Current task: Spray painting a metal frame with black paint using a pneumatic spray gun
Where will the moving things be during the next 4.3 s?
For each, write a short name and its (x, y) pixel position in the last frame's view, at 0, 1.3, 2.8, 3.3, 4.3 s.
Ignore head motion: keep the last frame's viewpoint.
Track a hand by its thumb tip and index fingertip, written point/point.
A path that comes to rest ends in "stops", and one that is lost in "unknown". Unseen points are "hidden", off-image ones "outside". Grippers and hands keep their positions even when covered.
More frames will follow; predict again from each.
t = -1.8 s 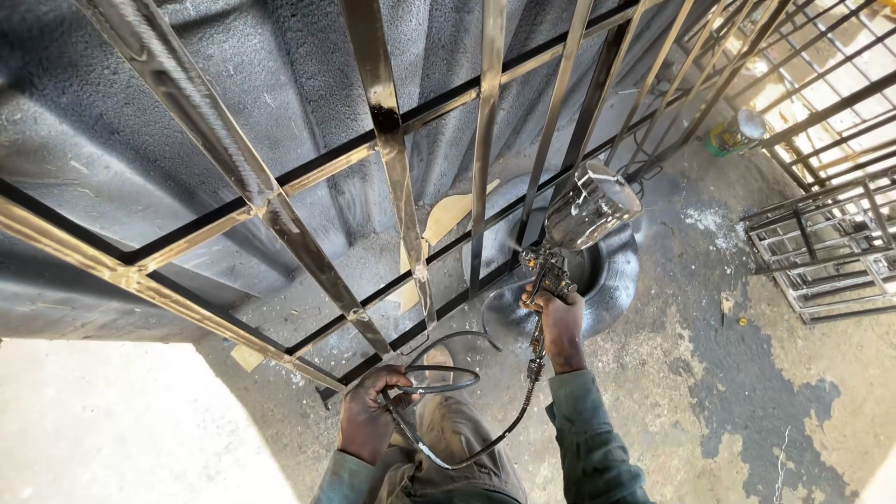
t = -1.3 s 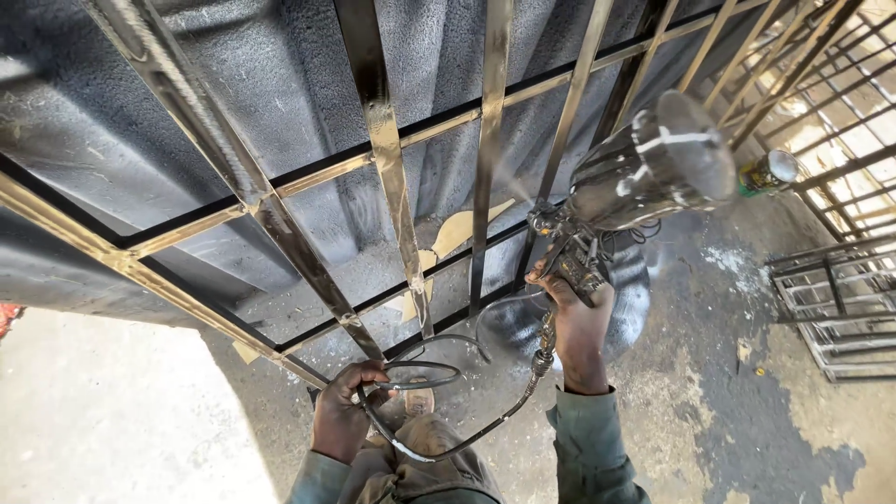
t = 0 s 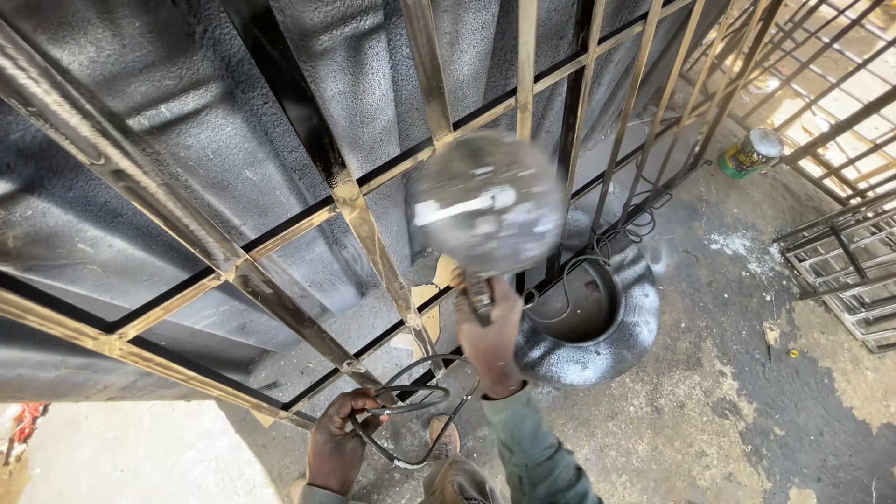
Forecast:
metal spray gun with paint cup: (484, 231) (536, 228) (513, 248) (480, 291) (435, 328)
coiled black air hose: (413, 406) (418, 444) (419, 443) (430, 435) (343, 473)
left hand: (384, 420)/(379, 408) (384, 427)/(377, 418) (393, 429)/(383, 421) (392, 429)/(381, 428) (327, 459)/(315, 452)
right hand: (459, 290)/(457, 277) (488, 311)/(495, 312) (472, 328)/(470, 312) (459, 367)/(461, 354) (387, 394)/(391, 369)

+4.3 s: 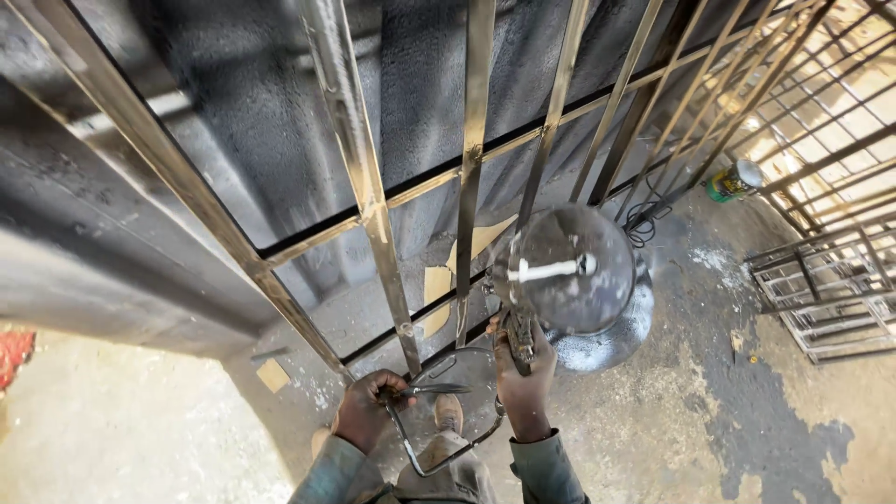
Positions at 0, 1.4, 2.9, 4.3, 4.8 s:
metal spray gun with paint cup: (549, 283) (558, 273) (550, 233) (627, 159) (548, 220)
coiled black air hose: (445, 409) (408, 417) (409, 452) (403, 448) (415, 443)
left hand: (416, 400)/(405, 393) (377, 420)/(382, 413) (381, 439)/(384, 431) (389, 424)/(385, 419) (391, 433)/(391, 427)
right hand: (497, 339)/(502, 317) (499, 357)/(533, 338) (502, 350)/(492, 323) (546, 281)/(541, 262) (513, 329)/(507, 291)

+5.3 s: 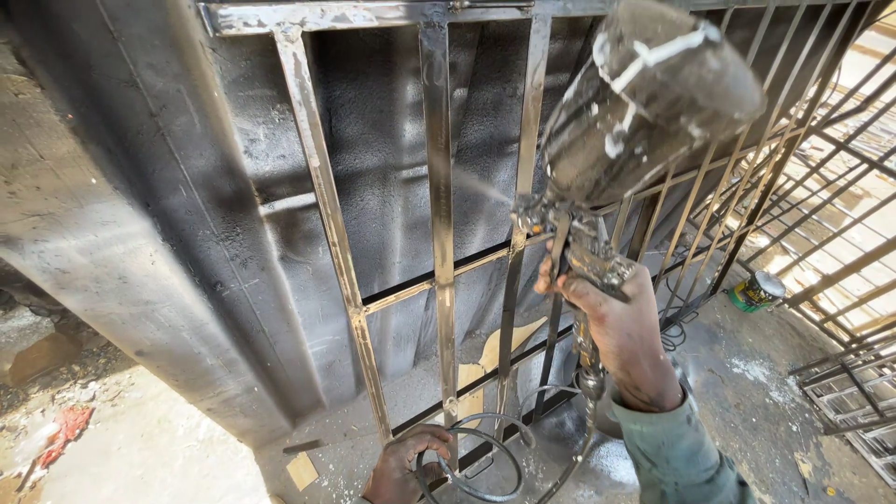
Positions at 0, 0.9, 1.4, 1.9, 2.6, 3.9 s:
metal spray gun with paint cup: (602, 168) (524, 39) (498, 27) outside (572, 30) (649, 73)
coiled black air hose: (483, 459) (480, 433) (475, 432) (508, 429) (521, 447) (459, 448)
left hand: (451, 467)/(450, 455) (438, 461)/(445, 449) (433, 461)/(440, 447) (456, 431)/(469, 441) (474, 465)/(483, 444) (423, 450)/(434, 456)
right hand: (557, 281)/(545, 252) (488, 171)/(476, 138) (467, 153)/(455, 115) (606, 94)/(607, 55) (543, 137)/(554, 137) (549, 171)/(553, 161)

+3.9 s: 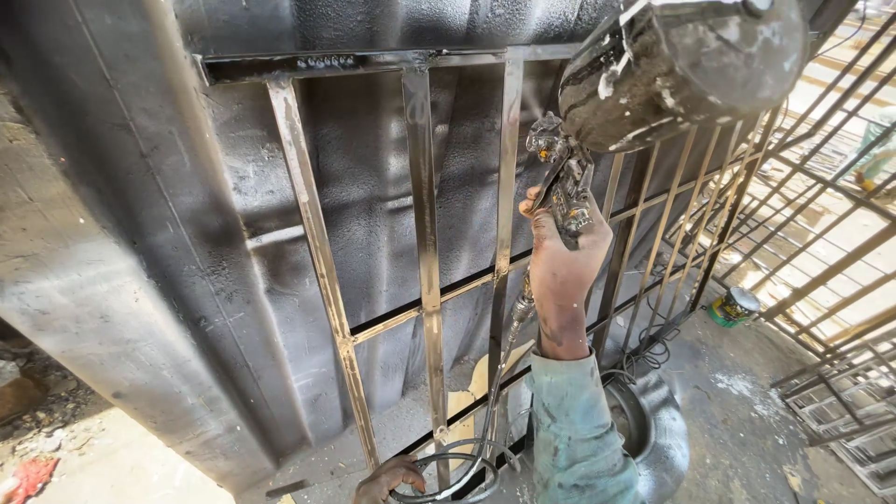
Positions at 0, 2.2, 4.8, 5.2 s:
metal spray gun with paint cup: (616, 112) (644, 56) (490, 195) (469, 262)
coiled black air hose: (455, 473) (576, 440) (515, 468) (531, 492)
left hand: (418, 479)/(429, 486) (531, 460)/(528, 453) outside/(479, 500) outside
right hand: (532, 199)/(535, 190) (617, 20)/(613, 29) (504, 290)/(487, 276) (499, 336)/(486, 337)

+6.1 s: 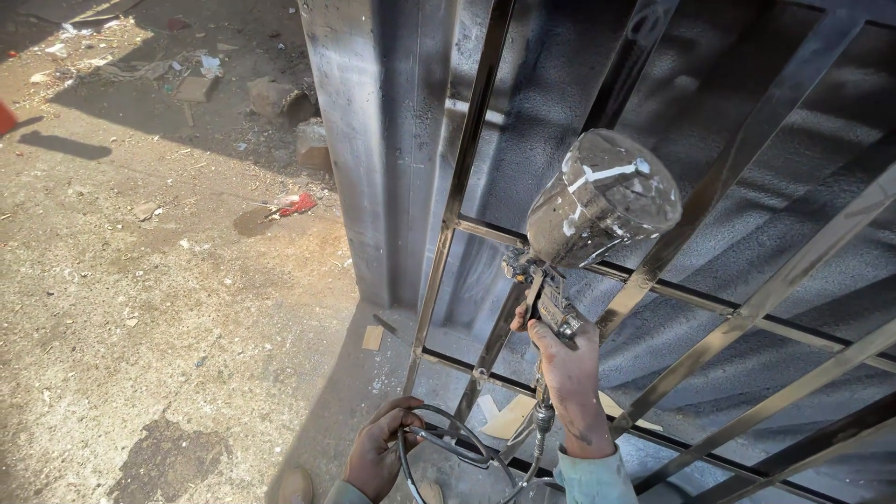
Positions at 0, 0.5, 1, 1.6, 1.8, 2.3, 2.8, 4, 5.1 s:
metal spray gun with paint cup: (574, 242) (602, 283) (642, 325) (569, 282) (629, 296) (741, 366) (695, 333) (569, 311) (507, 322)
coiled black air hose: (451, 448) (457, 460) (460, 458) (443, 461) (448, 458) (477, 463) (471, 460) (454, 469) (451, 488)
left hand: (424, 431)/(423, 431) (425, 433)/(425, 433) (428, 431)/(430, 431) (411, 430)/(412, 431) (418, 431)/(417, 429) (441, 438)/(444, 436) (436, 438)/(437, 436) (419, 443)/(419, 441) (425, 459)/(420, 449)
right hand: (531, 320)/(519, 316) (546, 358)/(539, 347) (572, 388)/(563, 379) (522, 357)/(513, 353) (562, 369)/(556, 359) (641, 408)/(648, 402) (610, 391)/(614, 373) (522, 377)/(518, 373) (484, 396)/(478, 388)

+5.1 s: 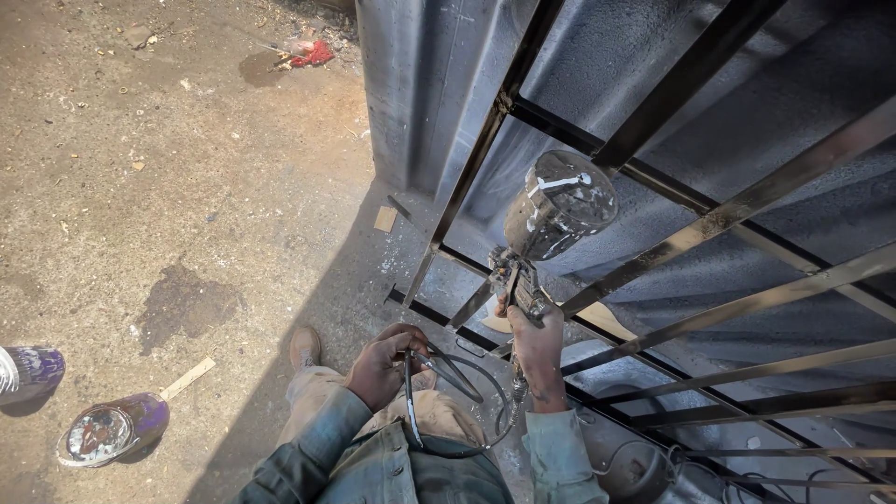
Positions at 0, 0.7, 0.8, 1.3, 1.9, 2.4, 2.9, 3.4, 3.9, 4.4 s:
metal spray gun with paint cup: (543, 235) (641, 240) (615, 237) (513, 272) (518, 333) (474, 327) (555, 378) (563, 386) (581, 396) (552, 360)
coiled black air hose: (455, 392) (448, 381) (449, 383) (431, 400) (387, 400) (312, 370) (352, 391) (381, 406) (397, 423) (391, 420)
left hand: (433, 362)/(428, 352) (422, 352)/(418, 345) (421, 352)/(415, 346) (407, 379)/(406, 373) (362, 381)/(368, 376) (298, 341)/(301, 336) (303, 363)/(325, 362) (343, 383)/(356, 372) (362, 400)/(369, 391) (364, 397)/(369, 387)
right hand: (502, 309)/(497, 301) (552, 281)/(565, 260) (530, 286)/(537, 271) (474, 323)/(469, 320) (459, 359)/(457, 354) (409, 345)/(418, 335) (475, 372)/(485, 373) (490, 383)/(499, 388) (508, 395)/(515, 396) (488, 377)/(488, 373)

